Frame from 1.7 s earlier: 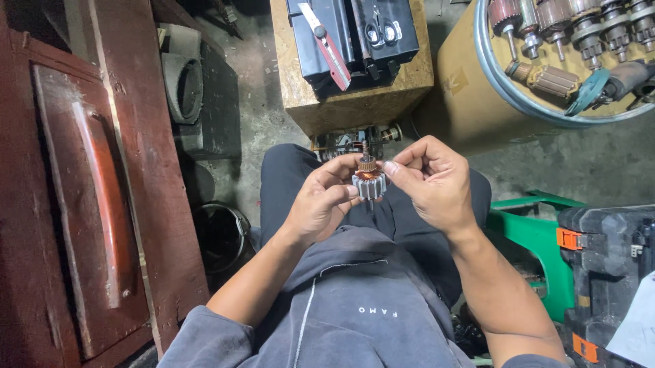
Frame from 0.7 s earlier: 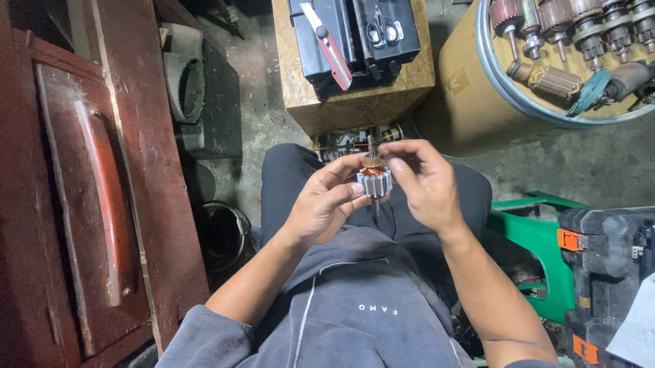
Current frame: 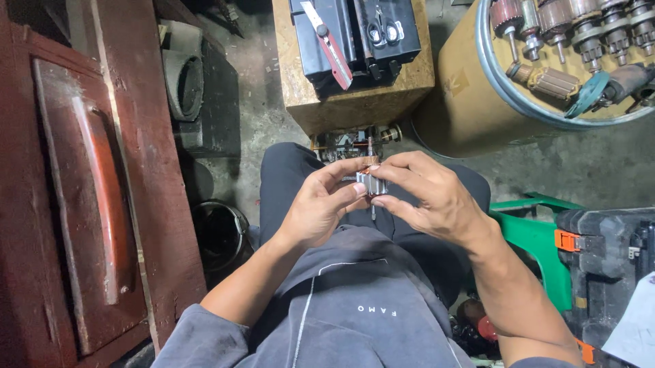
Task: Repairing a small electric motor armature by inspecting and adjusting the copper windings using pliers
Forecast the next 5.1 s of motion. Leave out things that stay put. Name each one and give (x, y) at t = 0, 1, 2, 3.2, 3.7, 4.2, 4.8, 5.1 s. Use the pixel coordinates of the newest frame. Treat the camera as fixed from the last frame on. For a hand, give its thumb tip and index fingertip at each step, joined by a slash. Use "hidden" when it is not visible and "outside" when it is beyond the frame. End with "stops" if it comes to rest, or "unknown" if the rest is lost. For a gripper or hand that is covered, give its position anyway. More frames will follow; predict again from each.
small motor armature with copper windings: (372, 181) (381, 174) (391, 178) (385, 184) (380, 178) (384, 177) (385, 183) (390, 186)
left hand: (369, 186)/(371, 158) (375, 183)/(377, 148) (385, 187)/(386, 152) (380, 193)/(380, 155) (375, 188)/(371, 152) (380, 188)/(379, 154) (372, 178)/(382, 157) (366, 174)/(376, 161)
right hand: (378, 196)/(372, 173) (384, 192)/(395, 158) (395, 197)/(406, 165) (386, 206)/(391, 173) (370, 204)/(394, 163) (376, 196)/(391, 159) (379, 198)/(387, 170) (384, 202)/(387, 175)

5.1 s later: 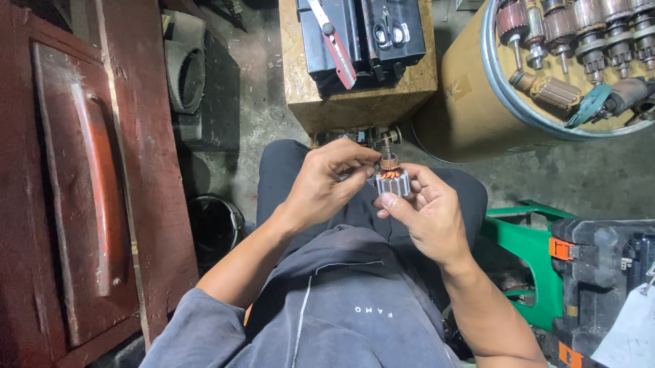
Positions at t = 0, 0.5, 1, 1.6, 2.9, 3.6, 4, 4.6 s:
left hand: (369, 168)/(380, 155) (373, 168)/(377, 168) (371, 169)/(373, 172) (367, 169)/(368, 171) (368, 162)/(366, 167) (371, 164)/(371, 166) (378, 163)/(378, 164) (383, 160)/(382, 160)
right hand: (385, 197)/(390, 170) (388, 194)/(390, 170) (388, 192)/(393, 168) (395, 185)/(387, 180) (376, 195)/(388, 181) stops

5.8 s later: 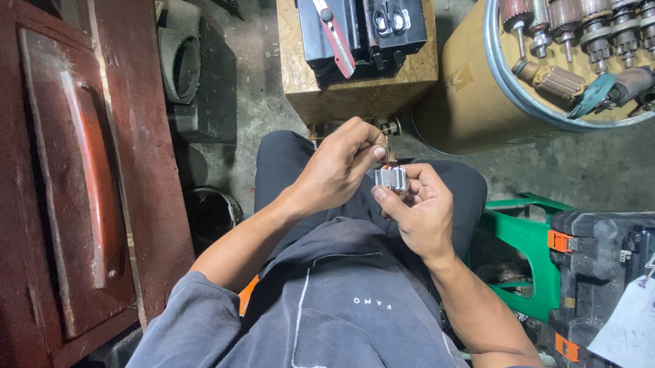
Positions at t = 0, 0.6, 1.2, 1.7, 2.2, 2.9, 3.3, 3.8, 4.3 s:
left hand: (384, 148)/(380, 150) (377, 150)/(386, 151) (377, 157)/(380, 161) (399, 157)/(399, 158) (400, 151)/(397, 150) (397, 150)/(396, 149) (395, 145)/(395, 144) (388, 142)/(388, 142) (388, 152)/(386, 151)

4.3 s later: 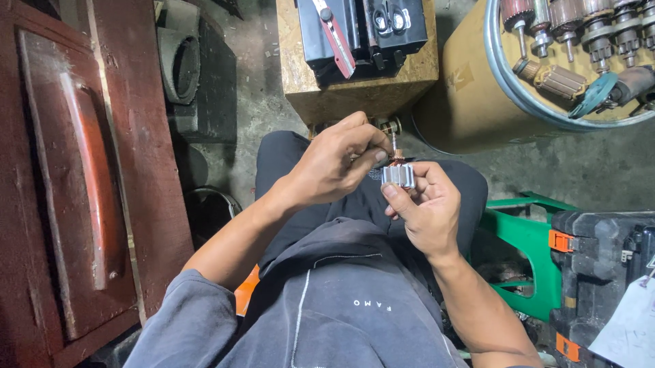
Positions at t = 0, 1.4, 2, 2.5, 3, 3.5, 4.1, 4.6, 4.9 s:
small motor armature with copper windings: (397, 175) (395, 177) (397, 175) (398, 176) (397, 176) (406, 153) (391, 164) (375, 168) (371, 170)
left hand: (387, 152)/(385, 151) (395, 155)/(395, 152) (388, 149)/(390, 145) (384, 152)/(388, 154) (382, 159)/(387, 160) (398, 212)/(402, 161) (386, 173)/(384, 145) (372, 172)/(373, 149) (372, 170)/(372, 150)
right hand: (386, 185)/(397, 173) (383, 189)/(394, 177) (386, 187)/(398, 175) (386, 186)/(396, 173) (384, 188)/(398, 171) (396, 165)/(410, 145) (396, 174)/(383, 165) (383, 192)/(384, 167) (387, 191)/(394, 164)

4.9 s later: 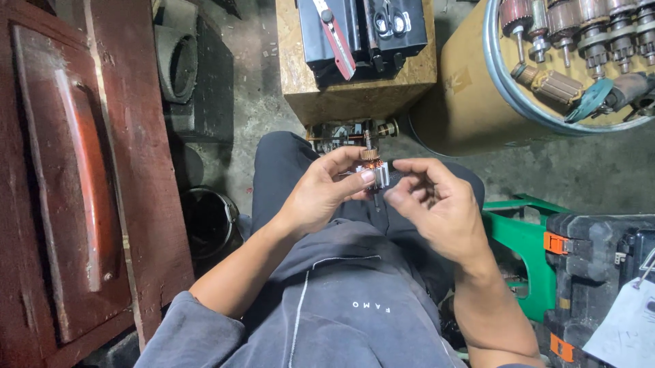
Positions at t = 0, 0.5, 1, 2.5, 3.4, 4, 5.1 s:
left hand: (375, 174)/(374, 154) (379, 181)/(383, 161) (382, 182)/(388, 161) (369, 182)/(390, 163) (374, 180)/(389, 158) (376, 177)/(387, 157) (381, 184)/(382, 156)
right hand: (390, 195)/(396, 169) (398, 169)/(391, 166) (399, 171)/(392, 166) (389, 171)/(392, 160) (397, 174)/(396, 171) (405, 162)/(403, 160) (405, 161)/(405, 161)

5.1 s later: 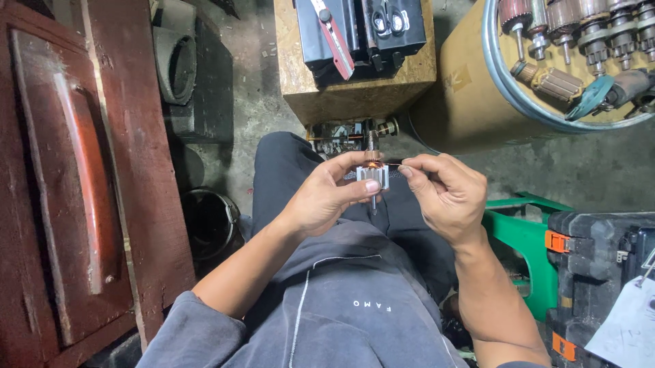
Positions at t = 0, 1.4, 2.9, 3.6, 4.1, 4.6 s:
small motor armature with copper windings: (372, 176) (351, 175) (338, 148) (353, 192) (360, 204) (361, 206)
red utility knife: hidden hidden (451, 86) (399, 228) (398, 236) (402, 236)
left hand: (379, 186)/(380, 158) (369, 179)/(366, 164) (351, 142)/(352, 145) (373, 188)/(372, 189) (375, 199)/(375, 197) (377, 203)/(378, 201)
right hand: (403, 163)/(403, 163) (405, 158)/(408, 159) (434, 76)/(448, 57) (404, 204)/(380, 189) (400, 214)/(384, 195) (401, 209)/(385, 197)

